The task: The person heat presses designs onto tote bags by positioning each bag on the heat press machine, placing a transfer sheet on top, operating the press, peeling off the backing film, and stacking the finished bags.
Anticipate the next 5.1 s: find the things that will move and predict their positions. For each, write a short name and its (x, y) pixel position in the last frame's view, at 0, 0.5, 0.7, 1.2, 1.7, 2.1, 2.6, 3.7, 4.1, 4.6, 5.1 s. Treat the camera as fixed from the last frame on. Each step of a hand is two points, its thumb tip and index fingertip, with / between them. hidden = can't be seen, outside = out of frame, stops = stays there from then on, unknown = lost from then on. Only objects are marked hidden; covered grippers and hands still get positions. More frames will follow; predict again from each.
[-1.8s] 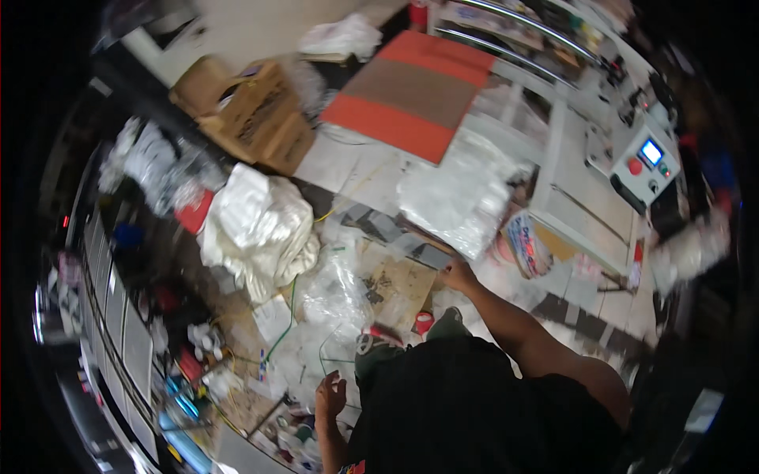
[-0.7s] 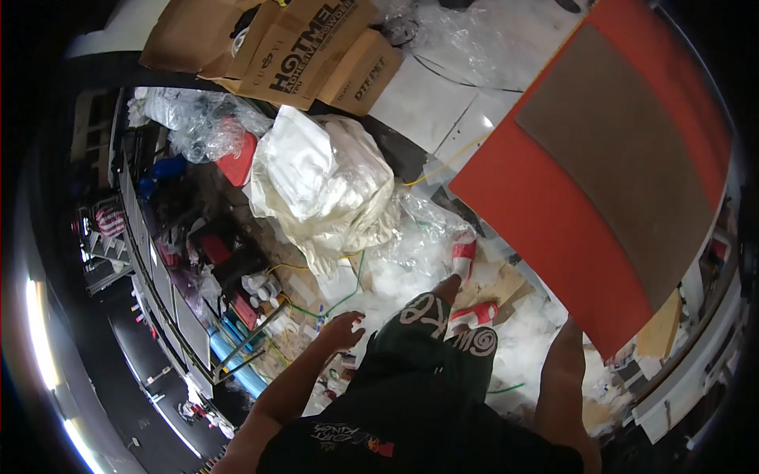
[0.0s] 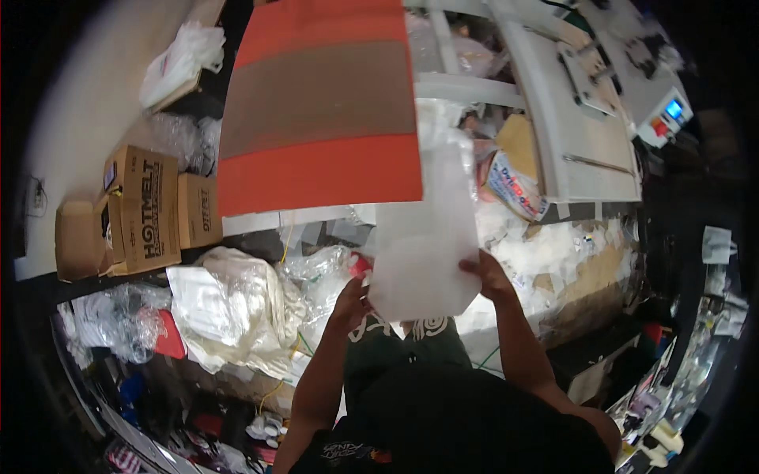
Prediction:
white tote bag: (425, 237) (383, 193) outside (317, 101) (312, 105) stops
DepED logo transfer film: hidden hidden hidden hidden hidden hidden (502, 182) (304, 86) (305, 76) (281, 72) (281, 72)
sliding heat press head with control panel: (599, 101) (599, 101) (599, 101) (599, 101) (599, 101) (599, 101) (599, 101) (599, 101) (599, 101) (599, 101) (608, 83)
left hand: (363, 281)/(368, 277) (224, 161)/(211, 117) unknown
right hand: (463, 263)/(460, 250) (520, 142)/(511, 137) outside (388, 122)/(386, 109) (388, 131)/(399, 112) (469, 201)/(477, 192) (503, 192)/(514, 178) (388, 115)/(401, 79) (359, 125)/(374, 95) (481, 118)/(500, 98) (615, 147)/(636, 147)

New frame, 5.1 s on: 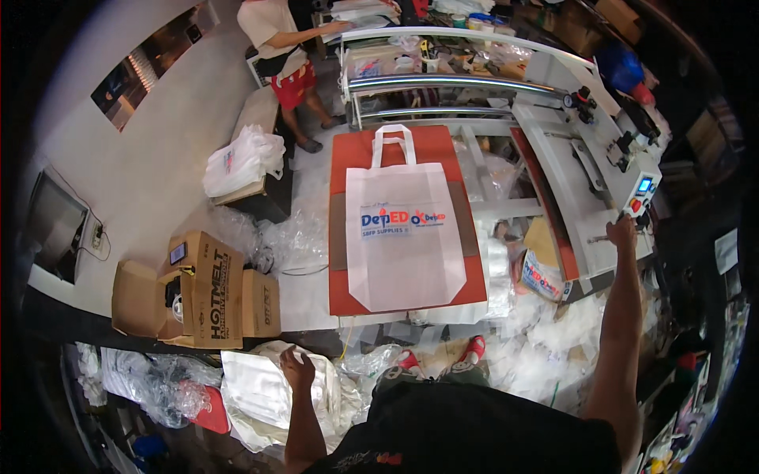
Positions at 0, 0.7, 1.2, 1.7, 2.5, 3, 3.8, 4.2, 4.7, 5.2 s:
white tote bag: (463, 276) (463, 276) (463, 276) (463, 276) (463, 276) (463, 276) (473, 270) (467, 271) (503, 303) (605, 258)
DepED logo transfer film: hidden (584, 201) (584, 201) (584, 201) (564, 202) (533, 357) hidden hidden hidden hidden
sliding heat press head with control panel: (596, 178) (487, 191) (400, 208) (404, 192) stops
left hand: (303, 355)/(295, 348) (383, 398)/(374, 396) (440, 448)/(426, 451) (441, 441)/(438, 438) (475, 430)/(467, 433) (480, 413)/(471, 412) outside (462, 462)/(452, 461) (455, 382)/(467, 378) (573, 237)/(579, 209)
right hand: (609, 226)/(624, 218) (523, 254)/(524, 233) (437, 272)/(427, 242) (586, 249)/(586, 242) (586, 194)/(586, 192) (541, 338)/(540, 335) (477, 289)/(488, 286) (474, 289)/(482, 290) (537, 312)/(535, 309) (632, 222)/(630, 216)

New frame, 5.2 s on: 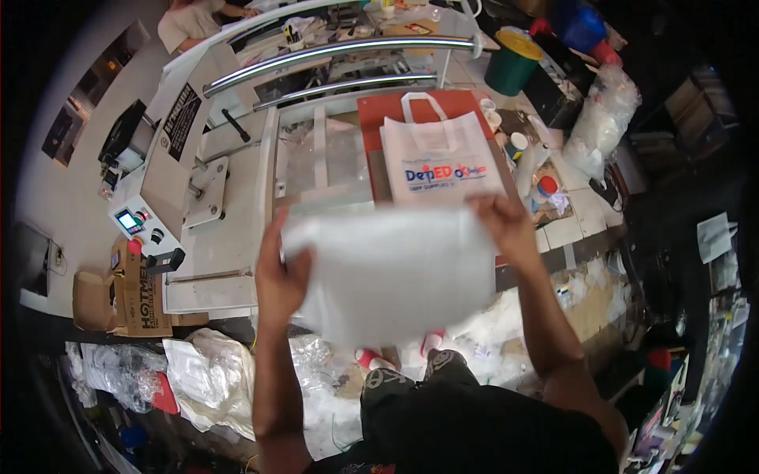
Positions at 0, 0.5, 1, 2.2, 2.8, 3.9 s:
white tote bag: (389, 273) (455, 187) (460, 183) (455, 184) (452, 190) (450, 193)
left hand: (297, 247)/(283, 211) (391, 204)/(389, 189) (399, 215)/(392, 196) (436, 213)/(424, 192) (398, 242)/(386, 239) (355, 455)/(352, 456)
right hand: (478, 210)/(474, 199) (490, 179)/(485, 172) (492, 194)/(493, 183) (501, 218)/(511, 208) (498, 224)/(500, 224) (429, 284)/(434, 269)

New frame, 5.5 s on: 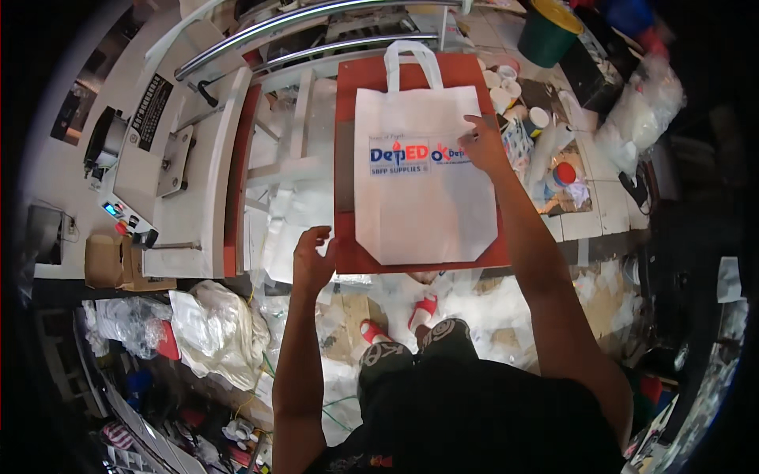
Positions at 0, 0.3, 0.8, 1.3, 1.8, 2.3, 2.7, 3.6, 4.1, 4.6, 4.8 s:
DepED logo transfer film: hidden hidden hidden hidden hidden hidden (196, 195) (196, 195) (203, 195) (201, 195) (196, 283)
DepED logo transfer film: (420, 154) (422, 151) (428, 154) (408, 177) (408, 177) (408, 177) (408, 177) hidden hidden hidden hidden
sliding heat press head with control panel: (164, 172) (164, 172) (164, 172) (164, 172) (194, 156) (220, 159) (335, 130) (422, 115) (430, 132) stops
left hand: (334, 243)/(326, 231) (382, 193)/(375, 169) (386, 193)/(383, 171) (201, 241)/(186, 231) (172, 240)/(153, 227) (221, 244)/(203, 224) (243, 353)/(242, 343) (242, 338)/(244, 334) (210, 330)/(213, 330) (213, 347)/(215, 349) (217, 340)/(219, 341)
right hand: (462, 140)/(468, 123) (456, 192)/(468, 166) (460, 197)/(473, 176) (543, 244)/(559, 232) (559, 325)/(566, 324) (392, 249)/(398, 231) (266, 236)/(284, 209) (403, 205)/(415, 202) (227, 187)/(233, 176) (213, 211)/(215, 205) (214, 308)/(214, 301)

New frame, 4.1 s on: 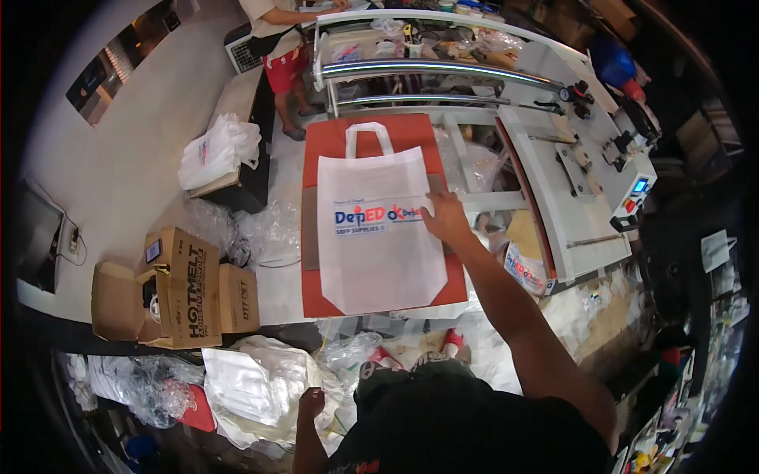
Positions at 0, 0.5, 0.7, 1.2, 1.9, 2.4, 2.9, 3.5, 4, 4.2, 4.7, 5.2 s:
white tote bag: (484, 263) (484, 263) (484, 263) (484, 263) (455, 256) (460, 258) (507, 326) (389, 179) (376, 230) stops
DepED logo transfer film: (379, 216) (374, 216) (344, 328) (485, 323) hidden hidden hidden hidden hidden hidden hidden hidden
left hand: (321, 390)/(320, 389) (315, 410)/(315, 413) (319, 402)/(319, 402) (330, 409)/(331, 407) (376, 427)/(370, 422) (386, 396)/(380, 392) (431, 345)/(409, 324) (302, 224)/(298, 201) (329, 257)/(326, 236) (345, 250)/(341, 228) (372, 256)/(368, 230) (375, 252)/(368, 226)
right hand: (427, 210)/(433, 199) (396, 236)/(397, 230) (395, 351)/(391, 344) (491, 335)/(499, 332) (455, 283)/(467, 280) (463, 282)/(465, 280) (540, 324)/(543, 298) (462, 203)/(460, 189) (433, 234)/(429, 219) (425, 235)/(427, 219) (356, 162)/(368, 140) (410, 252)/(417, 224)

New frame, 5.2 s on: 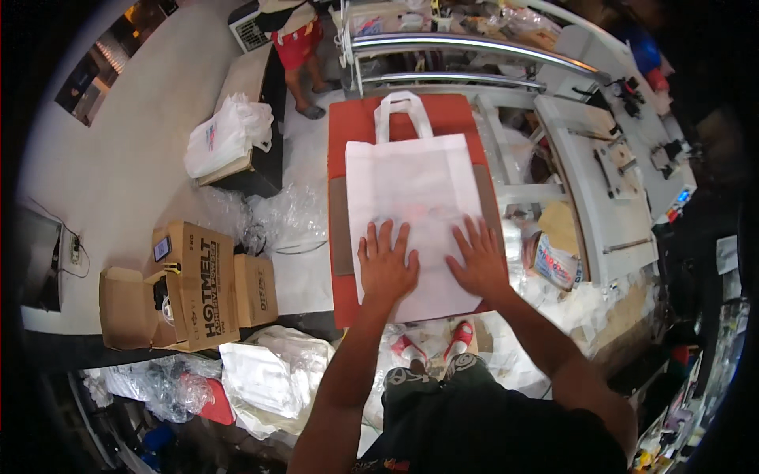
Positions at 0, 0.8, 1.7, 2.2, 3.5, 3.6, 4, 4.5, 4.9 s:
DepED logo transfer film: hidden hidden (538, 262) (548, 248) (410, 214) (408, 217) (415, 219) (411, 215) (397, 218)
left hand: (413, 255)/(404, 226) (357, 289)/(347, 286) (362, 414)/(354, 415) (431, 392)/(420, 392) (376, 235)/(364, 220) (380, 243)/(371, 225) (380, 257)/(372, 236) (373, 252)/(362, 230) (284, 305)/(273, 295)
right hand: (450, 254)/(458, 223) (480, 267)/(487, 263) (550, 287)/(554, 284) (562, 286)/(564, 283) (429, 203)/(419, 194) (427, 201)/(419, 186) (463, 251)/(468, 228) (460, 250)/(465, 226) (594, 240)/(605, 233)

